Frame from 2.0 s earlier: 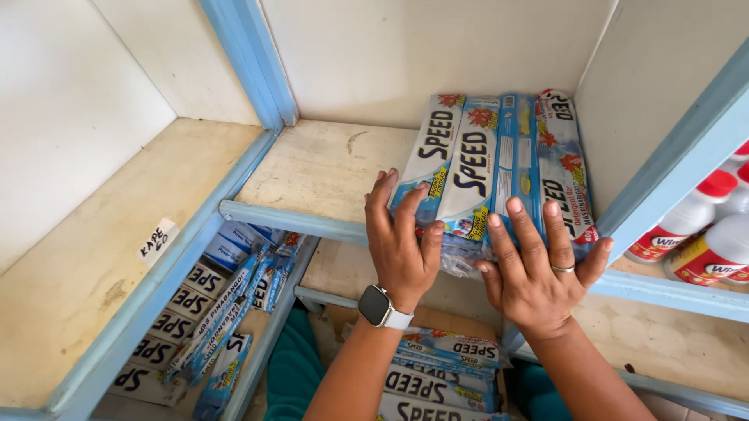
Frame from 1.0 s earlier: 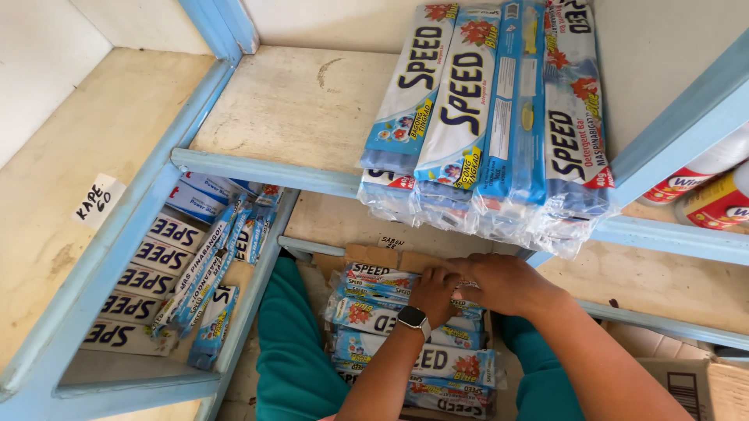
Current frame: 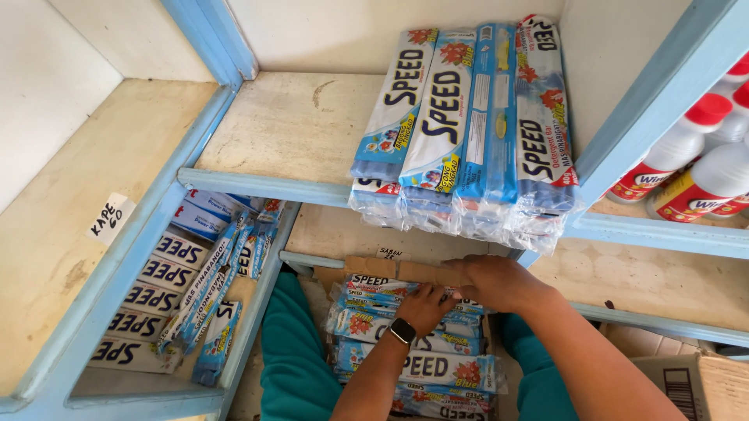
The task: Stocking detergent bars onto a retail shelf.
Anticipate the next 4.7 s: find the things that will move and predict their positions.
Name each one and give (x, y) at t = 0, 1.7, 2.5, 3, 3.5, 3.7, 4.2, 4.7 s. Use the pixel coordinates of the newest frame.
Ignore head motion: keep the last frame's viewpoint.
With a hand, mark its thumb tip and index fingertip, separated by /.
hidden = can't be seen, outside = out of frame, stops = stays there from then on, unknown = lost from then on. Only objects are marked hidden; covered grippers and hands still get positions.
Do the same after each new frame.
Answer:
Speed detergent bar with red corner: (410, 292) outside (518, 289) (566, 156) (574, 100) (563, 100) (557, 106) (537, 114)
right hand: (456, 295)/(451, 262) outside (523, 232)/(537, 220) (586, 219)/(589, 215) (562, 222)/(587, 199) (551, 213)/(577, 191) (552, 208)/(572, 207) (491, 261)/(488, 275)

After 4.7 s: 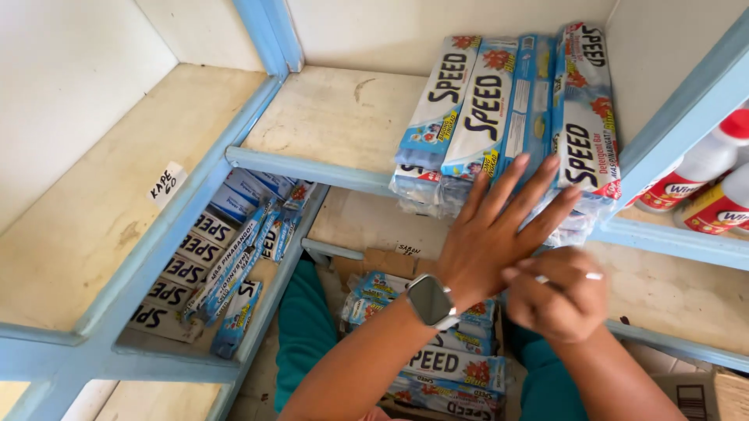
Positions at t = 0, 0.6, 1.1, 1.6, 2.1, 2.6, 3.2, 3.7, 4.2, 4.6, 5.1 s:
Speed Blue detergent bar: (415, 298) (422, 309) (422, 311) (421, 328) (379, 299) (419, 279) (470, 277) (500, 234) (524, 124) (525, 111) (516, 125)
left hand: (544, 230)/(574, 187) (454, 338)/(455, 313) (459, 341)/(450, 298) (443, 363)/(449, 326) (397, 305)/(363, 280) (410, 357)/(367, 296) (395, 358)/(390, 352) (454, 355)/(446, 311) (484, 208)/(495, 179) (486, 186)/(500, 169) (486, 217)/(510, 193)
right hand: (521, 264)/(519, 275) (469, 306)/(459, 273) (471, 307)/(459, 272) (467, 309)/(455, 273) (436, 363)/(416, 285) (420, 379)/(403, 364) (519, 361)/(430, 298) (544, 281)/(460, 247) (521, 259)/(499, 226) (521, 250)/(494, 236) (510, 254)/(493, 246)

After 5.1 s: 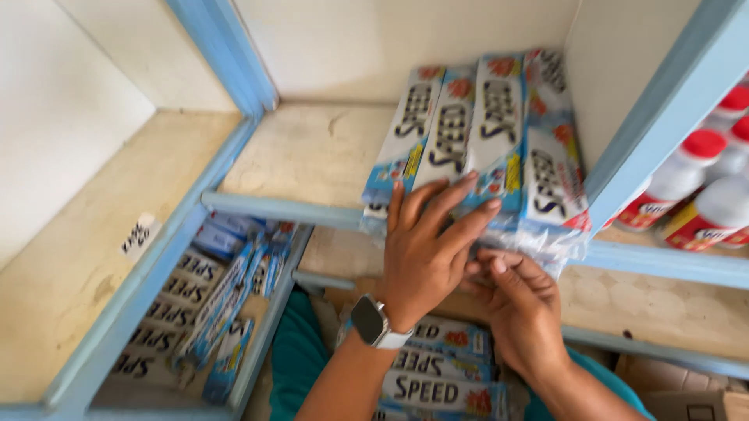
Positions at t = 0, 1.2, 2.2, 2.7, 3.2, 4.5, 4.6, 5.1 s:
Speed Blue detergent bar: (427, 391) (424, 386) (387, 356) (396, 305) (392, 267) (449, 118) stops
left hand: (473, 229)/(495, 203) (420, 402)/(412, 379) (385, 376)/(368, 348) (341, 398)/(332, 393) unknown
right hand: (503, 265)/(485, 257) (448, 354)/(424, 311) (414, 334)/(397, 307) (435, 256)/(412, 241) (451, 234)/(430, 226) (452, 240)/(486, 173) (454, 240)/(487, 176) (422, 299)/(406, 279)

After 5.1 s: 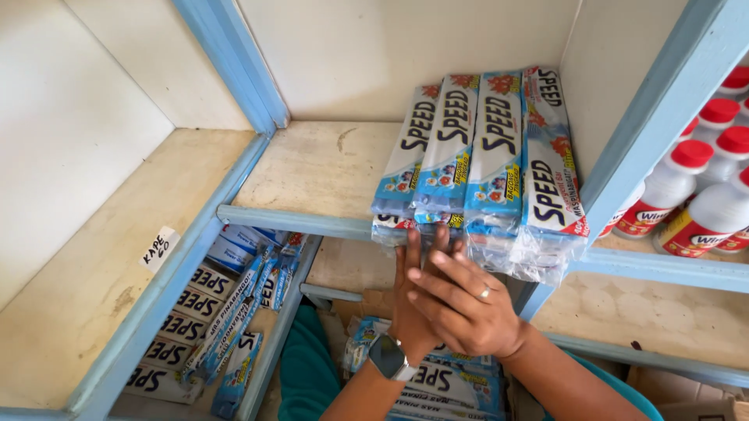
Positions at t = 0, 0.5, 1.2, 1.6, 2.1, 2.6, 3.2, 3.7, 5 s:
Speed Blue detergent bar: hidden (430, 403) (423, 388) (419, 362) (371, 349) (375, 289) (378, 236) (414, 153) (417, 140)
left hand: (471, 281)/(461, 241) (427, 389)/(436, 370) (422, 396)/(428, 380) (397, 382)/(390, 373) (376, 355)/(356, 333) unknown
right hand: (432, 305)/(417, 285) (431, 330)/(423, 313) (439, 335)/(424, 313) (437, 322)/(423, 312) (389, 370)/(373, 353) (391, 291)/(376, 278) (400, 267)/(391, 236) (429, 261)/(421, 226) (451, 243)/(455, 211)

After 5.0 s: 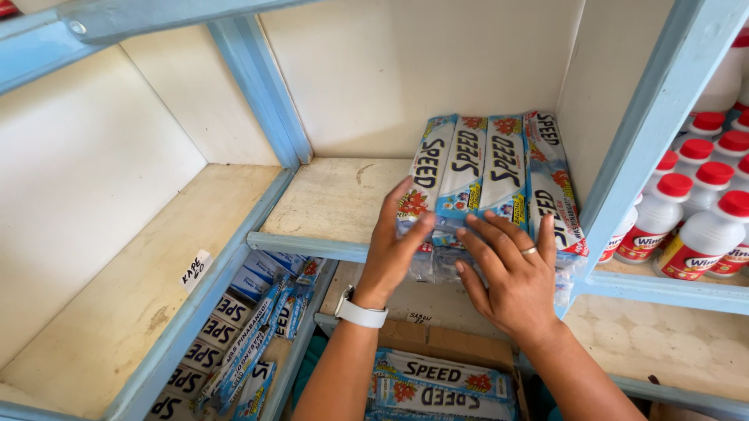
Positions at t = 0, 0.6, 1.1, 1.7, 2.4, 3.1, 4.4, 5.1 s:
Speed detergent bar with red corner: hidden hidden outside outside outside (409, 372) (559, 277) (561, 195)
left hand: (428, 219)/(409, 179) (403, 264)/(411, 253) outside outside outside (422, 400)/(396, 357) outside/(558, 387) (557, 284)/(555, 263)
right hand: (460, 260)/(463, 231) (440, 343)/(434, 325) (465, 376)/(451, 340) (468, 386)/(448, 346) (472, 381)/(453, 347) outside/(440, 411) (624, 304)/(569, 279) (567, 280)/(677, 222)

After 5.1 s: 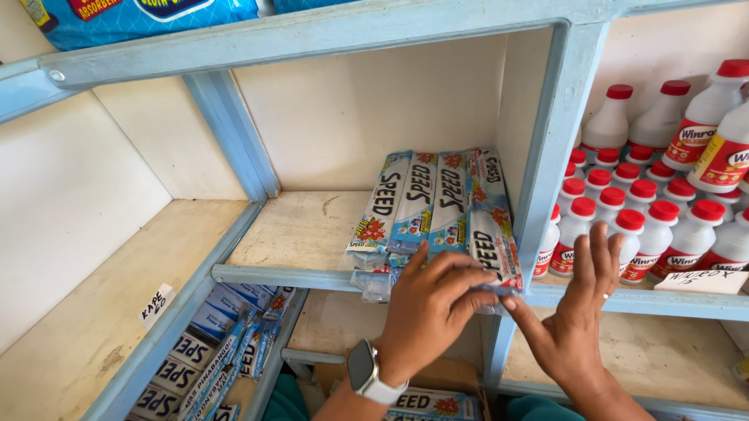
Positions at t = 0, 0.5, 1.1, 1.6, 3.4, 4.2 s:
Speed detergent bar with red corner: (491, 220) (486, 192) (477, 200) stops
Speed Blue detergent bar: (415, 402) (415, 402) (410, 399) (406, 396) (432, 324) (439, 328)
left hand: (493, 300)/(490, 280) (490, 256)/(488, 242) (444, 320)/(453, 298) outside/(426, 398) outside/(383, 417) outside/(416, 412)
right hand: (504, 296)/(583, 240) (508, 258)/(563, 211) (449, 351)/(458, 347) (435, 403)/(416, 372) (437, 385)/(397, 351) (500, 399)/(502, 374)

